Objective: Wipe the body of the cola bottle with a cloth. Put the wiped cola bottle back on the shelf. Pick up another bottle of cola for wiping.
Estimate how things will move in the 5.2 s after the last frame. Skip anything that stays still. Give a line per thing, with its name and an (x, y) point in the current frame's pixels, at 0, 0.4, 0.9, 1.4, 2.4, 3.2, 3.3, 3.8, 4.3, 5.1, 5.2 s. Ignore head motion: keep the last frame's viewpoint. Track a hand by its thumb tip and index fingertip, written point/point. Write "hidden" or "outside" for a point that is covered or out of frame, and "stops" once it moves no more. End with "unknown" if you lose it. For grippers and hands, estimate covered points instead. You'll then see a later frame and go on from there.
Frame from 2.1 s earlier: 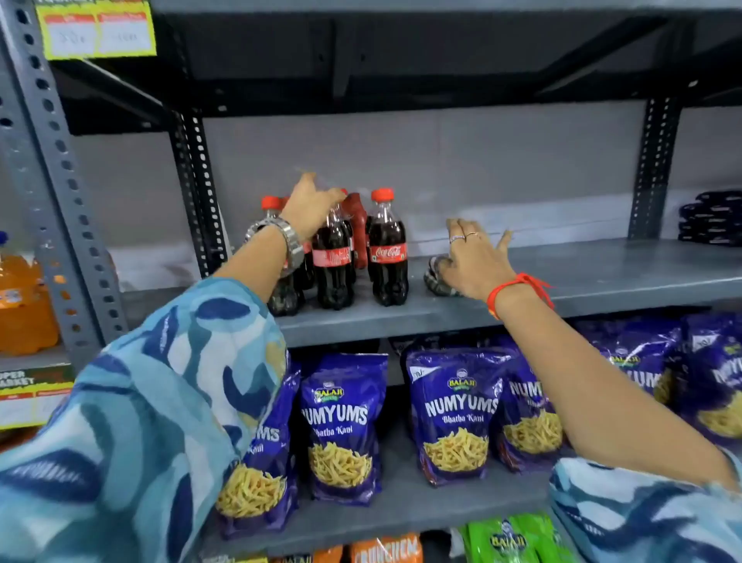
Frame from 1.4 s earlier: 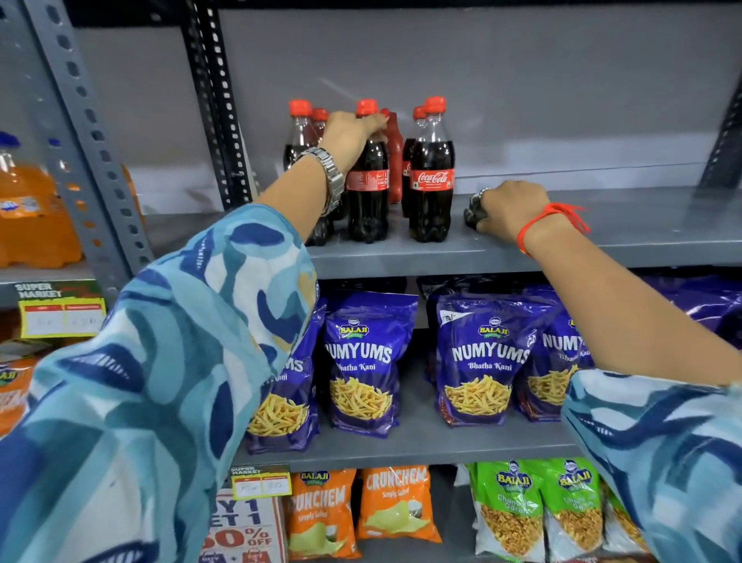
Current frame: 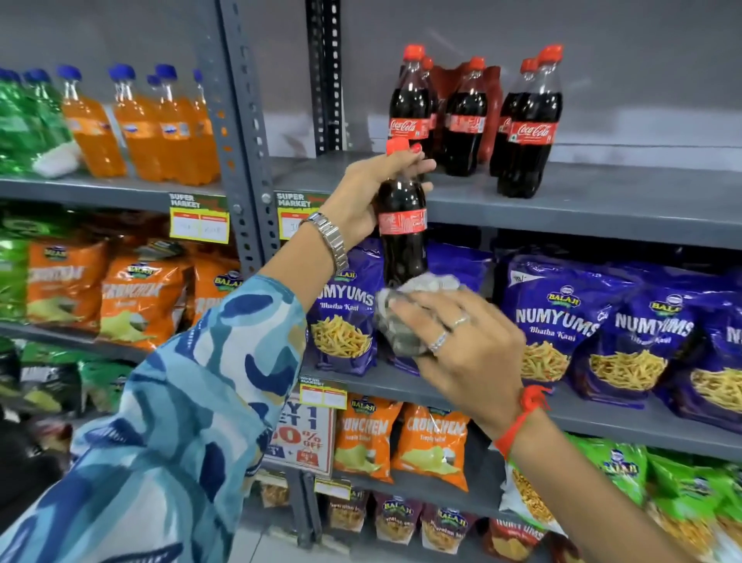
small Coca-Cola bottle with red cap: (402, 218) (394, 220) (408, 239) (427, 236) (444, 229) (485, 126) (483, 127) (469, 125) stops
small Coca-Cola bottle with red cap: (409, 120) (409, 120) (409, 120) (409, 120) (409, 120) (409, 120) (409, 120) (409, 120) (409, 120) (397, 126) (394, 132)
grey-green checked cloth: (412, 313) (401, 342) (438, 278) (439, 274) (446, 295) (494, 208) (491, 206) (470, 215) (458, 214) (453, 194) (449, 189)
left hand: (420, 161)/(425, 166) (404, 151)/(424, 155) (423, 178)/(444, 193) (454, 184)/(455, 186) (478, 175)/(476, 176) (511, 55)/(526, 68) (508, 60)/(519, 71) (485, 64)/(494, 69) (404, 29)/outside (417, 61)/(418, 73) (414, 63)/(413, 76)
right hand: (422, 318)/(398, 293) (405, 338)/(389, 310) (445, 271)/(430, 239) (440, 291)/(418, 259) (450, 302)/(432, 280) (505, 216)/(490, 179) (503, 214)/(488, 179) (482, 224)/(469, 189) (474, 219)/(456, 187) (463, 206)/(453, 163) (456, 208)/(448, 161)

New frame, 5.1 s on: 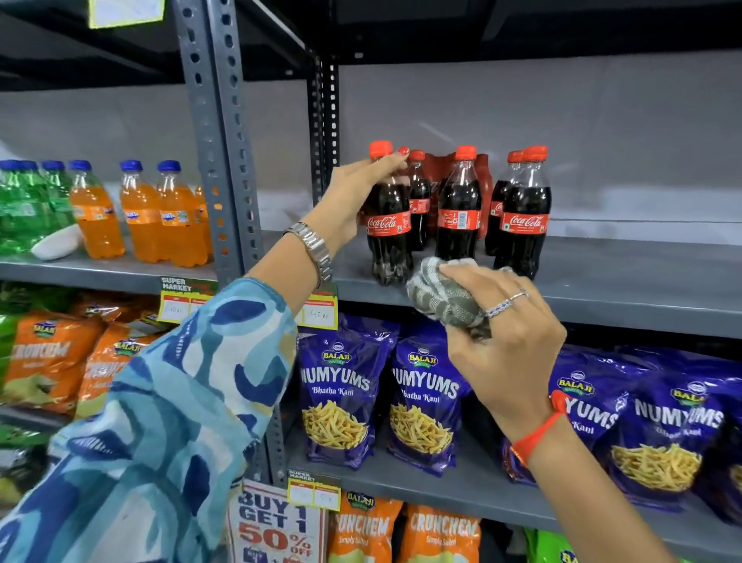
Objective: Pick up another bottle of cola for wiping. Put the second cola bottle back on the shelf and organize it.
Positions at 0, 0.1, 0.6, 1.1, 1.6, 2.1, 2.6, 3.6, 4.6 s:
small Coca-Cola bottle with red cap: (388, 217) (386, 224) (360, 289) (348, 313) (343, 328) (355, 316) (358, 312) (387, 214) (400, 214)
grey-green checked cloth: (446, 295) (442, 290) (361, 415) (345, 375) (354, 397) (363, 402) (369, 453) (409, 358) (392, 347)
left hand: (407, 161)/(408, 171) (403, 165)/(402, 175) (372, 228)/(357, 232) (367, 252)/(353, 262) (354, 264)/(354, 280) (360, 241)/(394, 260) (353, 228)/(398, 256) (391, 143)/(416, 162) (426, 163)/(431, 165)
right hand: (458, 304)/(445, 263) (451, 305)/(440, 261) (361, 442)/(332, 413) (349, 389)/(330, 369) (357, 418)/(338, 386) (370, 420)/(351, 379) (378, 454)/(346, 417) (420, 364)/(398, 332) (399, 352)/(386, 321)

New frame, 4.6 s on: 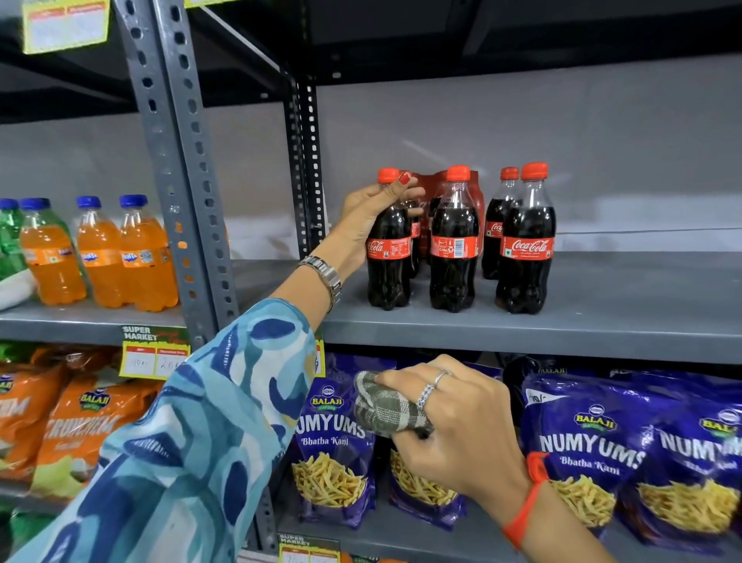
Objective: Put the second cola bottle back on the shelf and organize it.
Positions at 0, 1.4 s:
small Coca-Cola bottle with red cap: (388, 244) (403, 256)
grey-green checked cloth: (388, 406) (573, 286)
left hand: (414, 188)/(419, 189) (460, 213)/(426, 145)
right hand: (397, 412)/(379, 374) (602, 298)/(588, 286)

